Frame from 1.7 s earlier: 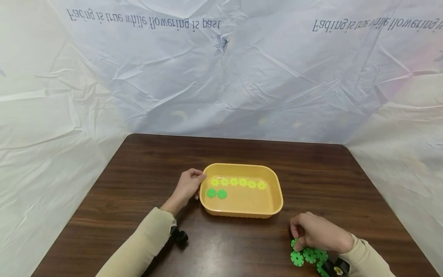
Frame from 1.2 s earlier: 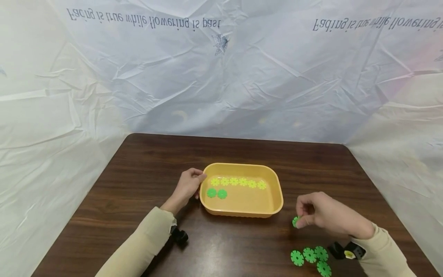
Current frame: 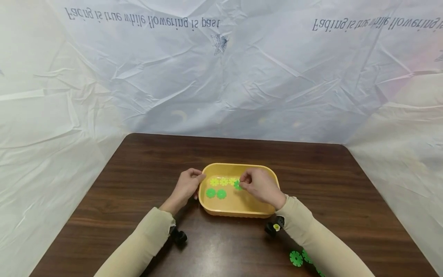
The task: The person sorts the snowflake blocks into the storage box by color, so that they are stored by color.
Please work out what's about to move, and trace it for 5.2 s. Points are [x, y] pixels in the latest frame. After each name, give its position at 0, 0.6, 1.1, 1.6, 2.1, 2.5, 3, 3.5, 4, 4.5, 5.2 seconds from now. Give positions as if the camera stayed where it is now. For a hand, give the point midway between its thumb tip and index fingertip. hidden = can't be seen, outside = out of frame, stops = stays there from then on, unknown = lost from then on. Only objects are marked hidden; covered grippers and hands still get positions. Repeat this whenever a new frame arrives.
green snowflake block: [238, 185] [235, 190] [233, 191] [231, 192] stops
green snowflake block: [296, 259] [296, 259] [296, 259] [296, 259] [296, 259] [296, 259] [296, 259] [296, 259] [296, 259] [294, 252] [293, 250]
right hand: [241, 186] [238, 189] [237, 189] [235, 190] [235, 191] [236, 191] [266, 190] [306, 212] [295, 250] [296, 253] [297, 257]

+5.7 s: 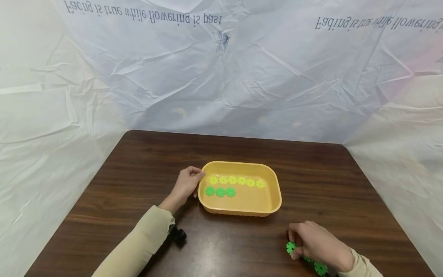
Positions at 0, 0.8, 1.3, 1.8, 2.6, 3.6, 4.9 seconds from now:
green snowflake block: [291, 248] [289, 250] [285, 244] [277, 218] [254, 186] [244, 191] [241, 192]
right hand: [294, 254] [291, 253] [289, 247] [284, 221] [259, 190] [247, 189] [245, 190]

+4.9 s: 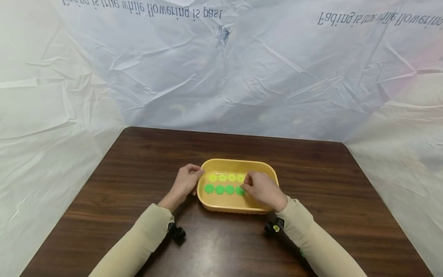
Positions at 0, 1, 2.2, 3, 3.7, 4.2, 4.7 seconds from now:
right hand: [245, 188] [262, 204] [288, 263] [303, 250] [309, 253] [310, 250] [303, 247]

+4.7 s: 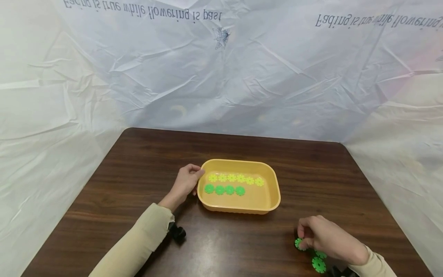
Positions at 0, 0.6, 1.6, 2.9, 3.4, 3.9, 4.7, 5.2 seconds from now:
green snowflake block: [300, 244] [285, 219] [257, 179] [251, 189] stops
right hand: [303, 246] [292, 221] [262, 183] [253, 187] [253, 185] [253, 191] [282, 191] [309, 230]

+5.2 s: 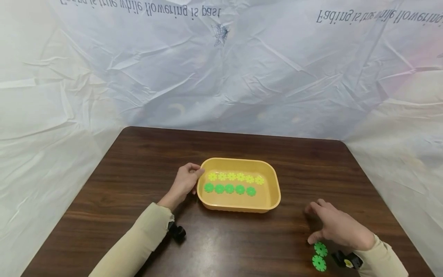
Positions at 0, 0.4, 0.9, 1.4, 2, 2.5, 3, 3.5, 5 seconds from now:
green snowflake block: [320, 249] [320, 249] [317, 243] [315, 241] [316, 242] [310, 230] [299, 208] [285, 181] [261, 190]
right hand: [309, 230] [316, 241] [316, 243] [317, 245] [318, 244] [313, 231] [305, 209] [292, 182] [260, 188]

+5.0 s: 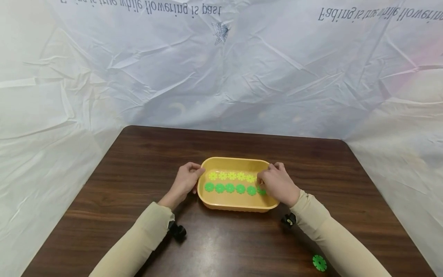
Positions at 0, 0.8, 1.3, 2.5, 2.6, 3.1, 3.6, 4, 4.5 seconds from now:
green snowflake block: [319, 262] [319, 262] [319, 262] [319, 262] [319, 262] [315, 258] [310, 248] [307, 246] [303, 239]
right hand: [261, 188] [261, 185] [268, 185] [312, 249] [312, 253] [318, 255] [315, 252] [311, 249] [305, 242]

